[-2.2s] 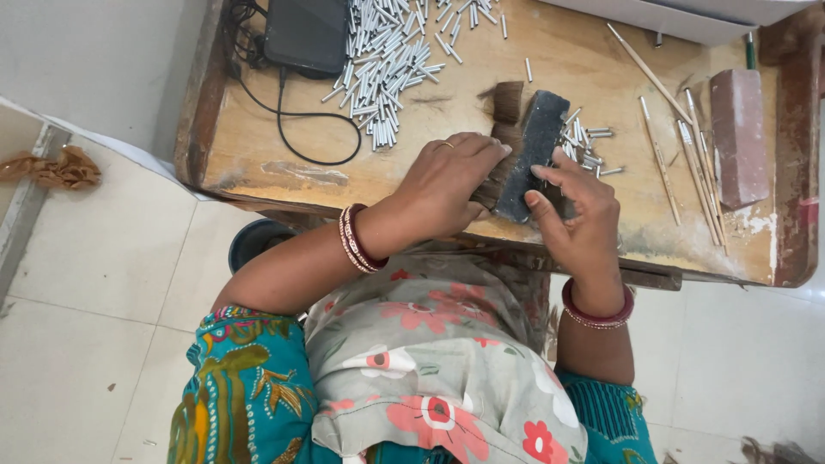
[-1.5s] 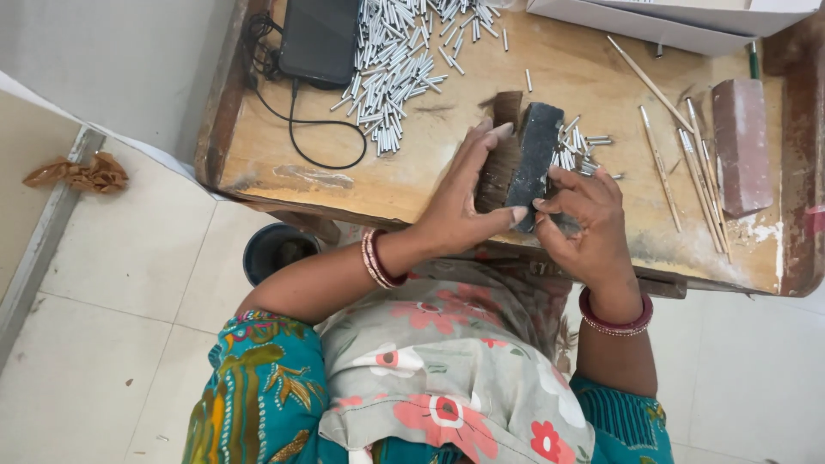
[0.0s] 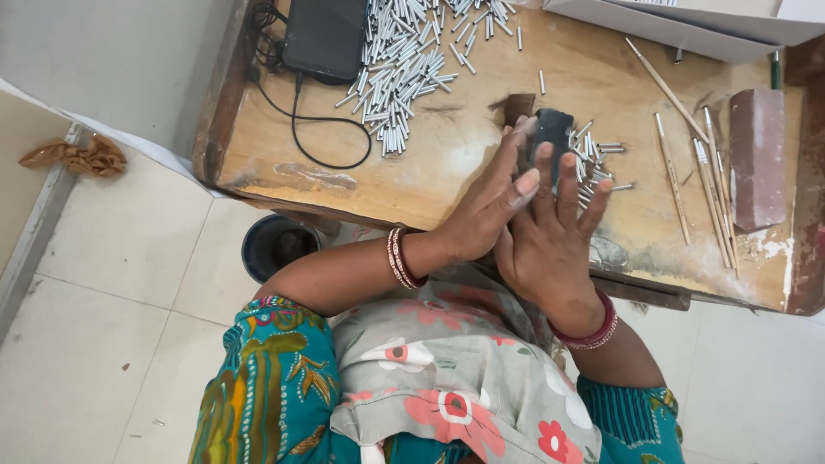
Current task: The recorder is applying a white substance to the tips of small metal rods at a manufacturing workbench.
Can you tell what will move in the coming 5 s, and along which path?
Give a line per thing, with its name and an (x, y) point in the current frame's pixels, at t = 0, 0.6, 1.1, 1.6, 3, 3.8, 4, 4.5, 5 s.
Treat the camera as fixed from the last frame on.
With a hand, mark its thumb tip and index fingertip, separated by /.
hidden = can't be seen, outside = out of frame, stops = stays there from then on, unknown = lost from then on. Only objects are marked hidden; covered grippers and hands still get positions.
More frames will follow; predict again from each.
small silver metal tube: hidden hidden hidden hidden hidden hidden hidden (572, 222) (568, 242)
left hand: (530, 181)/(526, 119) (505, 187)/(523, 124) (477, 185)/(504, 134) (497, 223)/(500, 191) (534, 241)/(529, 240) (438, 77)/(438, 76) (433, 76)/(430, 72) (559, 220)/(563, 208) (547, 229)/(555, 225)
right hand: (499, 216)/(516, 166) (616, 217)/(586, 148) (529, 214)/(539, 215) (515, 209)/(523, 217) (530, 263)/(542, 226) (597, 245)/(605, 238) (593, 248)/(602, 240) (592, 256)/(592, 243) (580, 259)/(591, 250)

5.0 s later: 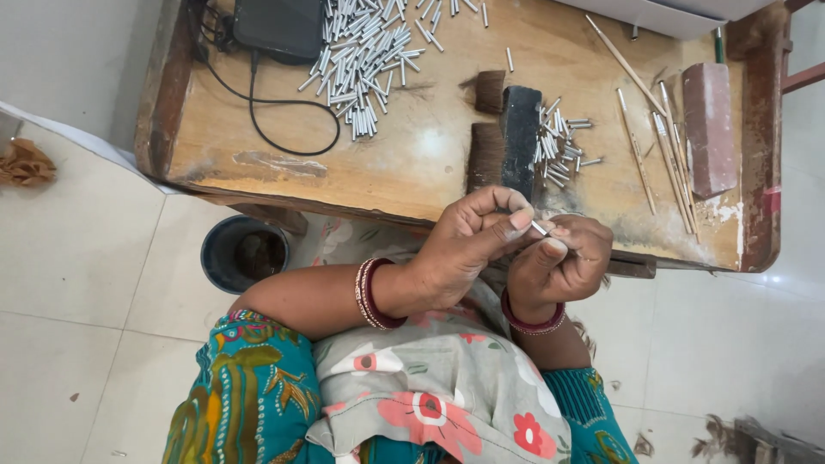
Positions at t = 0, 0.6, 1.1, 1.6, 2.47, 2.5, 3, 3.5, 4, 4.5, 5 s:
small silver metal tube: (539, 228) (538, 240) (530, 245) (525, 232) hidden hidden hidden hidden hidden hidden hidden
left hand: (518, 217)/(524, 213) (519, 235)/(521, 239) (512, 242)/(523, 236) (510, 231)/(520, 226) (466, 214)/(465, 181) (467, 217)/(468, 184) (473, 215)/(470, 203) (512, 239)/(507, 233) (516, 243)/(513, 236) (434, 119)/(437, 108) (451, 135)/(480, 111)
right hand: (551, 245)/(560, 235) (544, 239)/(558, 244) (539, 237)/(544, 244) (537, 223)/(541, 228) (485, 204)/(491, 208) (485, 203)/(492, 208) (511, 206)/(520, 202) (521, 235)/(526, 225) (506, 255)/(524, 220) (555, 233)/(557, 229) (565, 241)/(570, 230)

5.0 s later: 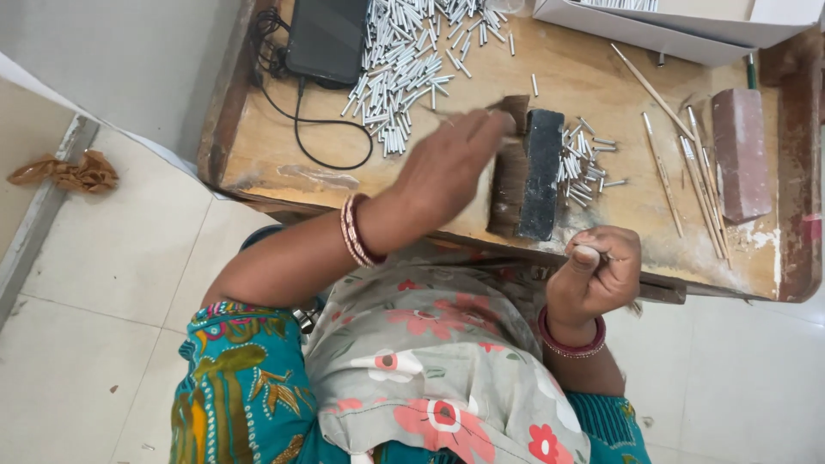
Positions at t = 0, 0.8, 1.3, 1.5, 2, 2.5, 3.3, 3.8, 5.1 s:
left hand: (477, 149)/(505, 128) (538, 237)/(546, 233) (537, 247)/(540, 243) (537, 252)/(539, 247) (532, 249)/(536, 241) (526, 237)/(522, 158) (490, 233)/(492, 215) (518, 246)/(510, 225) (431, 94)/(432, 77)
right hand: (584, 252)/(590, 243) (572, 260)/(588, 257) (575, 255)/(582, 258) (560, 254)/(578, 254) (555, 243)/(565, 247) (534, 236)/(548, 218) (510, 222)/(515, 226) (549, 254)/(564, 246) (584, 253)/(592, 246)

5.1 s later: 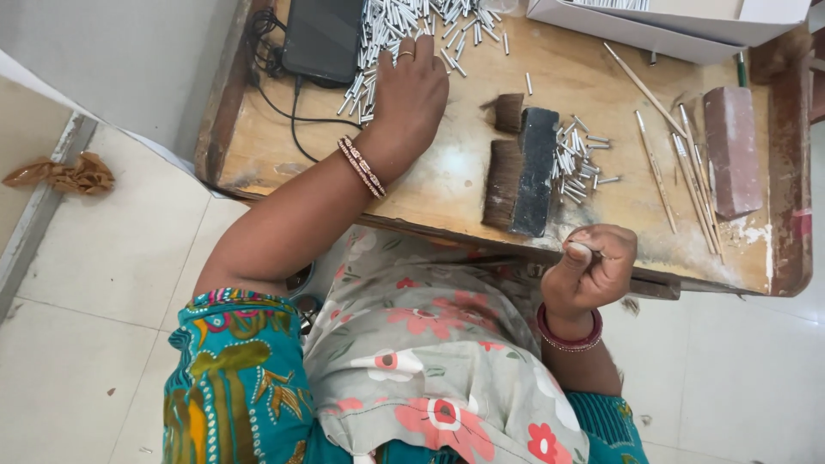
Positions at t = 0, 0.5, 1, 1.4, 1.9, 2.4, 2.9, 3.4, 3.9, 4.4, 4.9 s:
small silver metal tube: hidden (561, 230) (557, 249) (552, 258) (553, 264) (542, 253) hidden hidden hidden hidden hidden
left hand: (426, 92)/(427, 75) (548, 223)/(552, 218) (538, 237)/(547, 235) (536, 252)/(544, 248) (536, 258)/(539, 253) (528, 255)/(536, 250) (520, 242)/(515, 161) (473, 206)/(462, 158) (489, 233)/(482, 222) (525, 248)/(514, 247) (501, 228)/(496, 225)
right hand: (577, 248)/(586, 240) (578, 253)/(578, 244) (570, 262)/(583, 257) (530, 265)/(572, 250) (549, 262)/(568, 258) (551, 248)/(557, 255) (524, 234)/(541, 219) (497, 220)/(502, 220) (501, 223)/(509, 219) (536, 247)/(549, 251) (558, 247)/(562, 244)

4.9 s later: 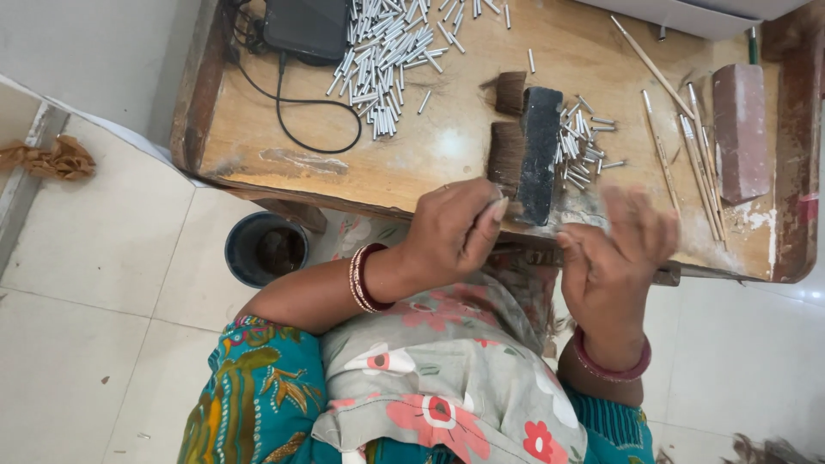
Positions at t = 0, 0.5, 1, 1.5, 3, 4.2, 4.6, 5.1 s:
small silver metal tube: (424, 101) (424, 101) (483, 157) (552, 222) (543, 247) hidden hidden hidden
left hand: (506, 214)/(501, 211) (523, 237)/(518, 238) (432, 104)/(440, 90) (534, 213)/(541, 210) (527, 243)/(538, 240) (471, 195)/(473, 146) (486, 215)/(482, 204) (532, 238)/(514, 233)
right hand: (563, 233)/(567, 230) (530, 230)/(539, 233) (570, 232)/(579, 224) (576, 242)/(573, 230) (547, 238)/(557, 242) (494, 207)/(505, 211) (504, 204)/(514, 201) (544, 245)/(562, 237)

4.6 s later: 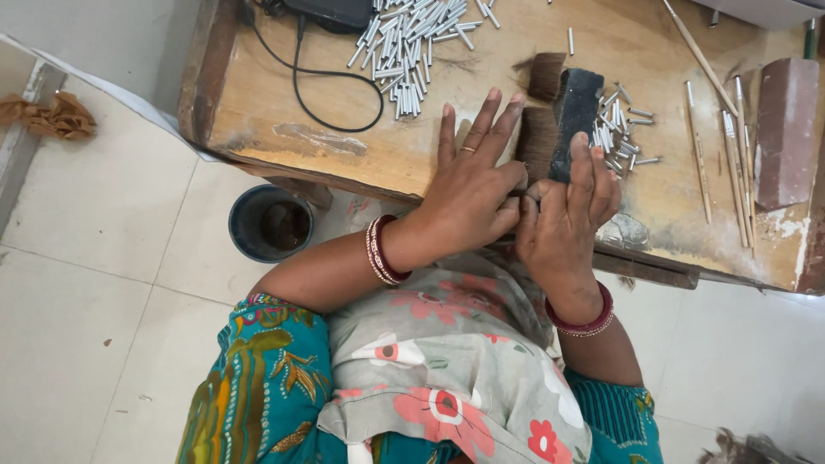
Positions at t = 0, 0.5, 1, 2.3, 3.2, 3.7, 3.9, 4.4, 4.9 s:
small silver metal tube: hidden hidden hidden (590, 222) (586, 248) (577, 250) (576, 238) hidden hidden
left hand: (508, 205)/(505, 193) (562, 234)/(541, 228) (550, 222)/(542, 225) (570, 212)/(577, 209) (566, 241)/(567, 235) (560, 243)/(567, 238) (559, 233)/(566, 220) (491, 186)/(503, 114) (501, 204)/(508, 170)
right hand: (528, 194)/(538, 192) (571, 242)/(589, 234) (558, 218)/(567, 224) (615, 246)/(614, 230) (584, 252)/(613, 253) (590, 241)/(598, 248) (581, 229)/(589, 239) (546, 209)/(567, 197) (524, 191)/(529, 198)

